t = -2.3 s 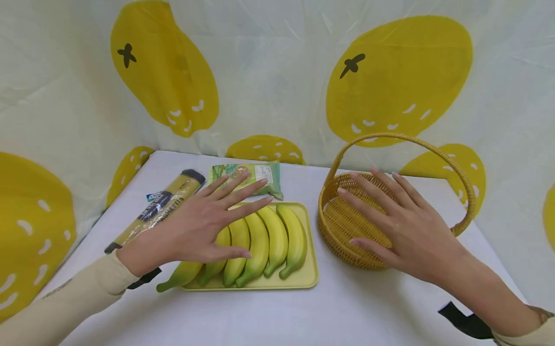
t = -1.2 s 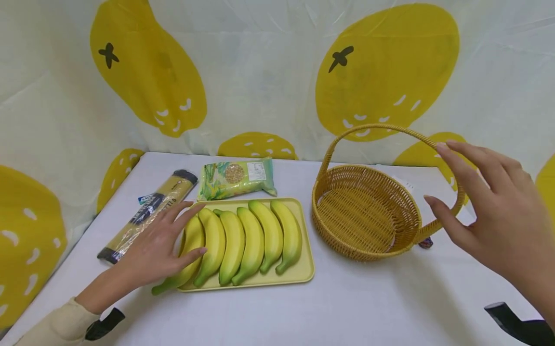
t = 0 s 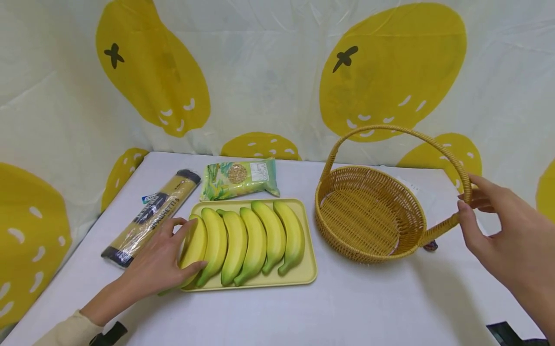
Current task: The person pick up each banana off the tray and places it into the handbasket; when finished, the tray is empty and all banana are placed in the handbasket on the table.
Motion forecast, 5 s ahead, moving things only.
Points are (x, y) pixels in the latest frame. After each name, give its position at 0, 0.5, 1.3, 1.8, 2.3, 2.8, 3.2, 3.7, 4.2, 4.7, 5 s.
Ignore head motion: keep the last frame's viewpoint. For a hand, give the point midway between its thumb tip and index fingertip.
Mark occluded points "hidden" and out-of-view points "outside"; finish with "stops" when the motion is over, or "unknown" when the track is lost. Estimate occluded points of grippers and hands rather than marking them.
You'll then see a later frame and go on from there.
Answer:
yellow banana: (195, 247) (196, 248) (189, 239) (188, 229) (216, 213) (240, 207) (262, 206) (282, 208) (310, 210) (338, 211) (347, 215)
left hand: (206, 242) (203, 241) (194, 237) (193, 225) (226, 208) (252, 203) (275, 202) (296, 205) (323, 208) (350, 213) (361, 216)

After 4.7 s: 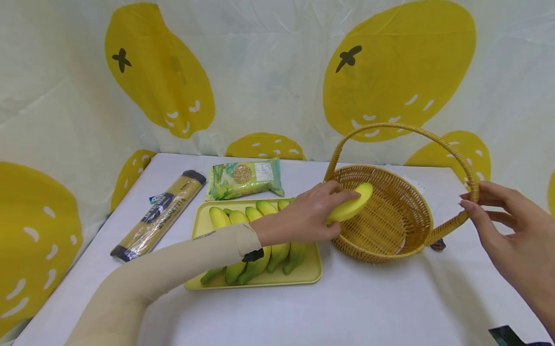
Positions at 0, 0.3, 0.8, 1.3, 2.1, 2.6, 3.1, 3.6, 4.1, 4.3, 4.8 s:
yellow banana: (342, 210) (351, 215) (374, 218) (389, 231) (393, 239) (378, 240) stops
yellow banana: (222, 224) (222, 224) (222, 224) (222, 224) (222, 224) (222, 224) (222, 224) (222, 224) (222, 224) (222, 224) (224, 242)
left hand: (354, 212) (365, 215) (388, 216) (406, 234) (407, 243) (391, 219) (339, 203) (285, 211) (252, 211) (243, 215) (235, 225)

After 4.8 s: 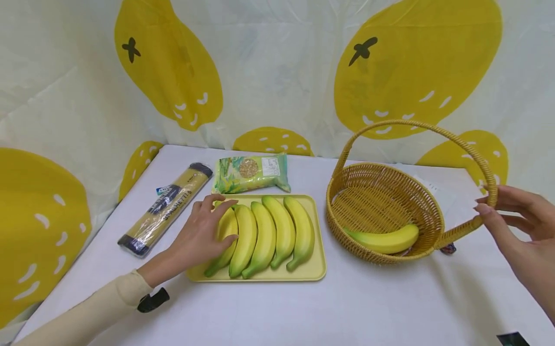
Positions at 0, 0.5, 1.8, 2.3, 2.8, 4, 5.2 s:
yellow banana: (228, 237) (224, 236) (216, 223) (219, 216) (229, 211) (294, 220) (346, 220)
left hand: (240, 221) (235, 228) (219, 221) (224, 215) (236, 210) (305, 219) (356, 221)

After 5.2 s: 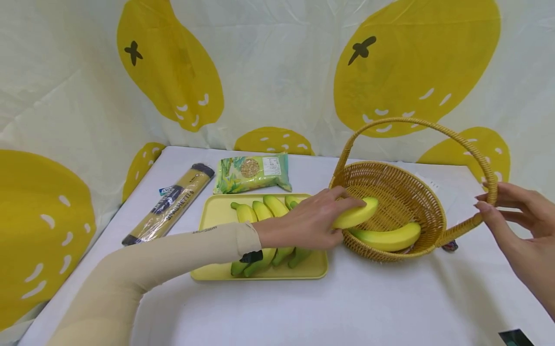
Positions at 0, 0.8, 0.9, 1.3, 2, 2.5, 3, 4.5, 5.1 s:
yellow banana: (346, 218) (377, 216) (379, 215) (385, 214) (385, 224) (385, 223) (374, 222) stops
yellow banana: (246, 215) (246, 215) (246, 215) (246, 215) (246, 215) (246, 215) (246, 215) (246, 215) (247, 237)
left hand: (357, 219) (390, 217) (393, 216) (400, 216) (399, 225) (401, 214) (376, 208) (274, 225) (262, 236)

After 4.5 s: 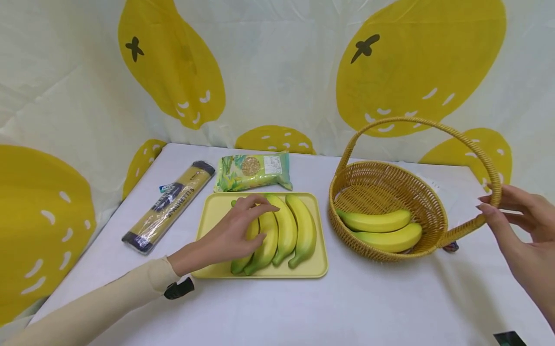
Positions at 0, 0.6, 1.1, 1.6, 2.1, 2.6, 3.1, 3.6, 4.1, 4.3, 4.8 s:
yellow banana: (251, 234) (248, 236) (237, 230) (233, 227) (232, 222) (238, 214) (255, 209) (279, 205) (301, 201) (311, 200) (333, 202)
left hand: (276, 224) (263, 235) (244, 230) (238, 224) (238, 220) (244, 212) (264, 206) (289, 203) (313, 199) (322, 200) (346, 200)

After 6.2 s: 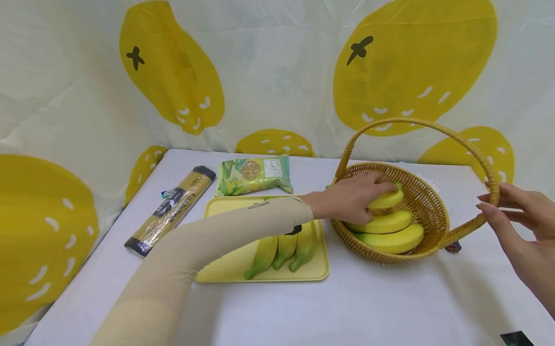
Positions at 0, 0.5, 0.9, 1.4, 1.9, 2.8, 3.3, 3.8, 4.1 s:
yellow banana: (267, 247) (267, 247) (267, 247) (267, 247) (267, 247) (267, 247) (267, 247) (263, 240) (258, 240)
left hand: (390, 201) (394, 207) (394, 210) (393, 208) (387, 201) (308, 203) (288, 224) (280, 233) (272, 235)

